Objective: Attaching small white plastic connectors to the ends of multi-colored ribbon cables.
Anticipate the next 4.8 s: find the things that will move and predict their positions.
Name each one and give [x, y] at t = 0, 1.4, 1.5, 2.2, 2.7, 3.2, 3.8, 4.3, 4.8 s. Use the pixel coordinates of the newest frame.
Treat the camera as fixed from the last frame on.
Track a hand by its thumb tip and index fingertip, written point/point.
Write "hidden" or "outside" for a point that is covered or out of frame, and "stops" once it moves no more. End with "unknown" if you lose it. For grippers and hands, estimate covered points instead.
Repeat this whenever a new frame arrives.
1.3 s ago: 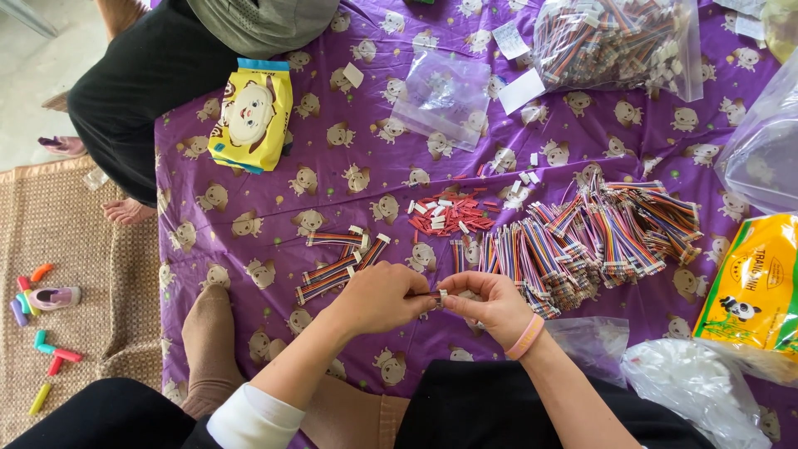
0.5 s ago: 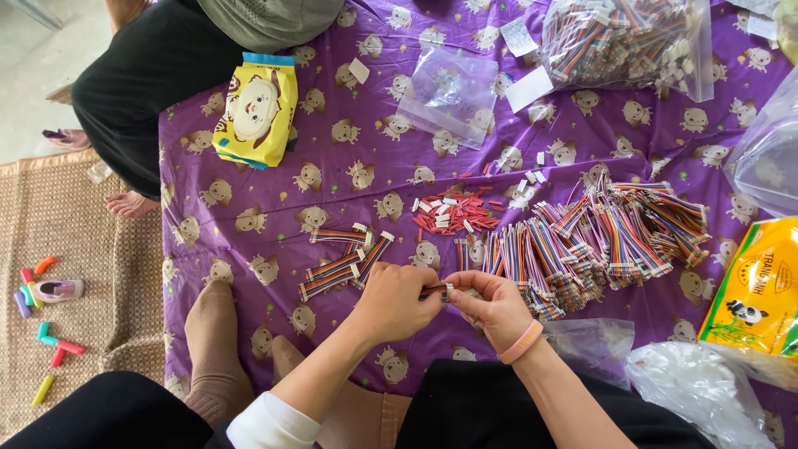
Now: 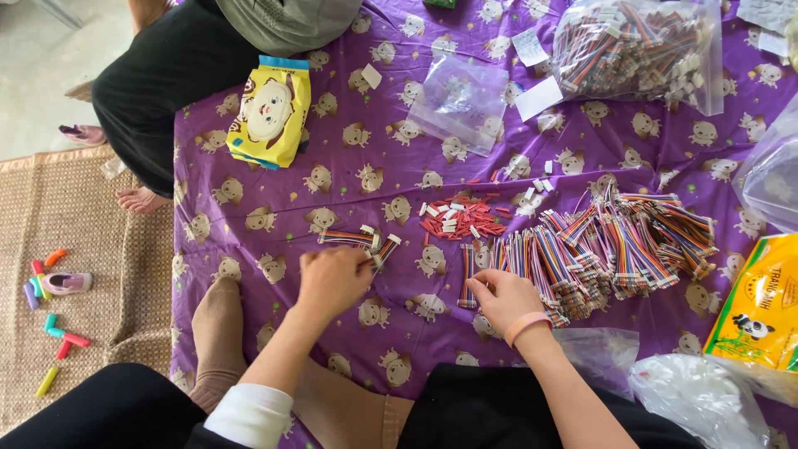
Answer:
multi-colored ribbon cable: [468, 274] [450, 261] [454, 261] [448, 281] [446, 320] [466, 285] [447, 298] [447, 295] [456, 302]
small white plastic connector: hidden hidden hidden hidden hidden hidden [483, 279] [463, 285] [471, 295]
left hand: [367, 270]/[364, 268] [460, 271]/[462, 280] [464, 273]/[469, 279] [443, 251]/[455, 252] [467, 300]/[474, 307] [468, 292]/[473, 295] [456, 290]/[465, 296] [452, 289]/[461, 294] [459, 303]/[468, 308]
right hand: [471, 283]/[471, 286] [459, 294]/[452, 299] [459, 296]/[453, 298] [447, 317]/[446, 325] [466, 283]/[461, 283] [475, 269]/[472, 274] [488, 277]/[475, 255] [470, 292]/[464, 276] [471, 296]/[459, 270]

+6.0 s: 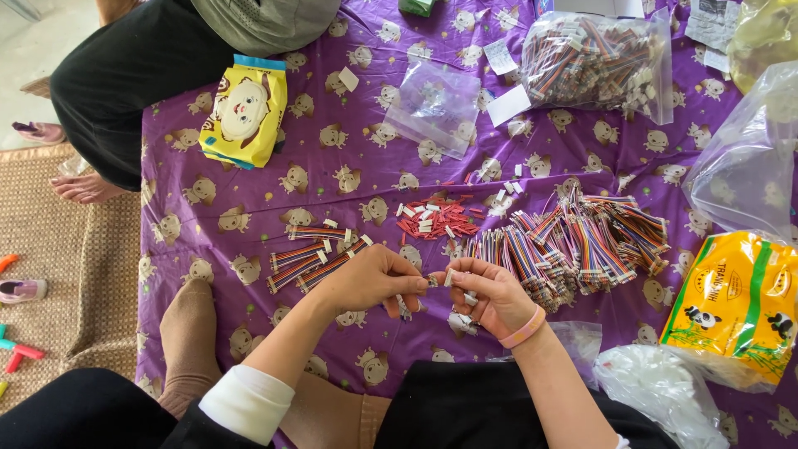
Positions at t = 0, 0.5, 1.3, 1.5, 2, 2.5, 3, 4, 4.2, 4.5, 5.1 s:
multi-colored ribbon cable: [409, 289] [414, 288] [413, 289] [413, 288] [413, 288] [414, 288] [415, 288] [420, 285] stops
right hand: [457, 274]/[451, 266] [451, 276]/[443, 266] [451, 280]/[443, 268] [450, 279]/[443, 267] [448, 279]/[441, 268] [449, 284]/[442, 271] [447, 286]/[441, 270] [437, 286]/[436, 270] stops

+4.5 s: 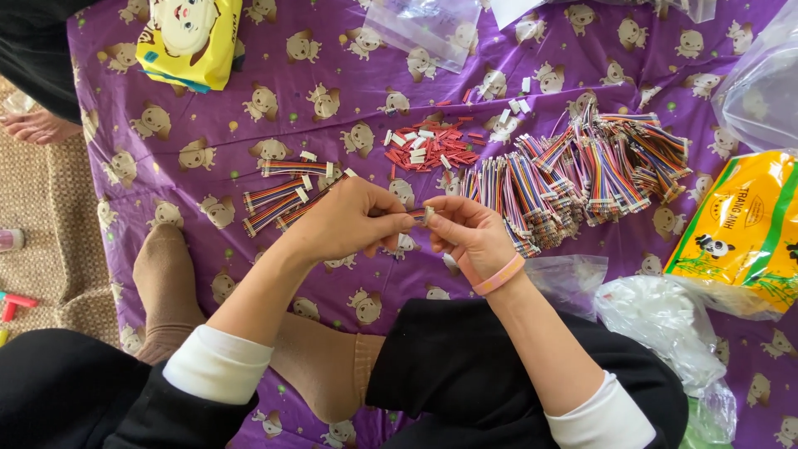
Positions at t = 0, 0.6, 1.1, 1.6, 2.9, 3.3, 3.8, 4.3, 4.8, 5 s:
multi-colored ribbon cable: [410, 220] [408, 223] [411, 221] [410, 223] [435, 198] [451, 187] [447, 185] [418, 203] [392, 212] [390, 216]
small white plastic connector: [428, 216] [426, 220] [427, 218] [424, 223] [441, 202] [454, 196] [448, 195] [433, 205] [414, 213] [409, 215]
left hand: [401, 225]/[404, 237] [400, 231]/[404, 240] [409, 224]/[414, 239] [406, 226]/[411, 236] [446, 207]/[444, 193] [449, 207]/[443, 205] [448, 202]/[444, 200] [422, 213]/[414, 213] [398, 220]/[387, 221] [395, 224]/[390, 225]
right hand: [430, 218]/[429, 201] [426, 223]/[426, 206] [427, 221]/[425, 204] [421, 225]/[422, 210] [444, 209]/[442, 195] [461, 196]/[456, 184] [454, 199]/[451, 186] [438, 205]/[436, 193] [418, 215]/[417, 199] [413, 215]/[413, 201]

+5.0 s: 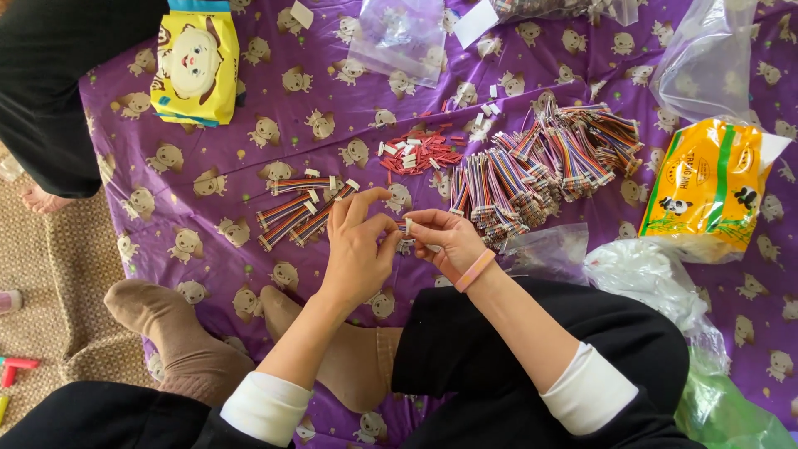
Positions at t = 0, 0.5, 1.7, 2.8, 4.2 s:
multi-colored ribbon cable: [395, 228] [315, 213] [316, 223] stops
multi-colored ribbon cable: hidden hidden [423, 205] [398, 274] [402, 243]
small white plastic connector: [408, 227] hidden [313, 201] stops
left hand: [400, 235]/[395, 237] [323, 219]/[317, 198] [448, 219]/[454, 221] [421, 242]/[429, 238] [409, 237]/[417, 236]
right hand: [411, 227]/[409, 215] [480, 216]/[498, 215] [434, 240]/[435, 261] [427, 226]/[422, 226] [434, 240]/[420, 211]

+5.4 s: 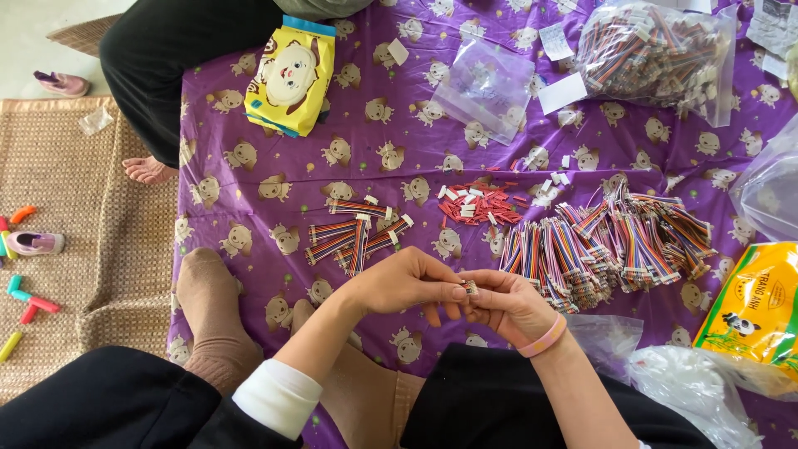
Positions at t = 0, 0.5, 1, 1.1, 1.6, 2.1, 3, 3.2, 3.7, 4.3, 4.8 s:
multi-colored ribbon cable: [449, 293] [450, 286] [455, 283] [456, 282] [466, 279] [461, 280] [469, 273] stops
left hand: [459, 295]/[468, 296] [457, 294]/[460, 301] [460, 294]/[462, 302] [459, 295]/[461, 303] [453, 293]/[453, 303] [453, 292]/[451, 304] [446, 285]/[448, 300] [445, 282]/[446, 297] [449, 281]/[449, 294] [448, 284]/[444, 298] [454, 279]/[445, 288]
right hand: [477, 296]/[464, 277] [489, 294]/[479, 278] [483, 294]/[474, 277] [482, 294]/[473, 278] [476, 291]/[469, 276] [477, 291]/[470, 276] [473, 284]/[469, 271] [468, 283]/[465, 272] [466, 285]/[465, 273] [465, 287]/[464, 275] [470, 282]/[468, 270]

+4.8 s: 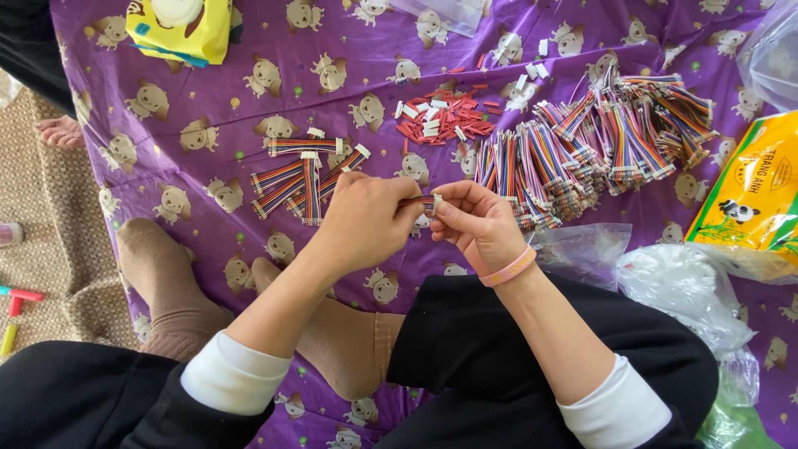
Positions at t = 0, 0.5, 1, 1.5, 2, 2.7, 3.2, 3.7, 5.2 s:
multi-colored ribbon cable: [418, 205] [414, 216] [417, 218] [321, 174] [300, 180] stops
multi-colored ribbon cable: hidden hidden hidden hidden [509, 160] [441, 172] [426, 168] [431, 167] [436, 187]
small white plastic connector: [436, 203] [433, 211] [433, 214] [383, 192] [332, 170] stops
left hand: [418, 205]/[410, 216] [408, 202]/[405, 210] [412, 207]/[408, 215] [324, 178]/[328, 174] [418, 208]/[425, 201] [443, 173]/[441, 176] [450, 189]/[461, 187] [463, 198]/[468, 202] [451, 206]/[462, 203]
right hand: [440, 204]/[438, 190] [437, 209]/[433, 194] [436, 215]/[433, 202] [525, 182]/[528, 187] [521, 166]/[520, 183] [461, 197]/[446, 217] [446, 208]/[437, 226] [445, 214]/[441, 243] [469, 179]/[457, 185]

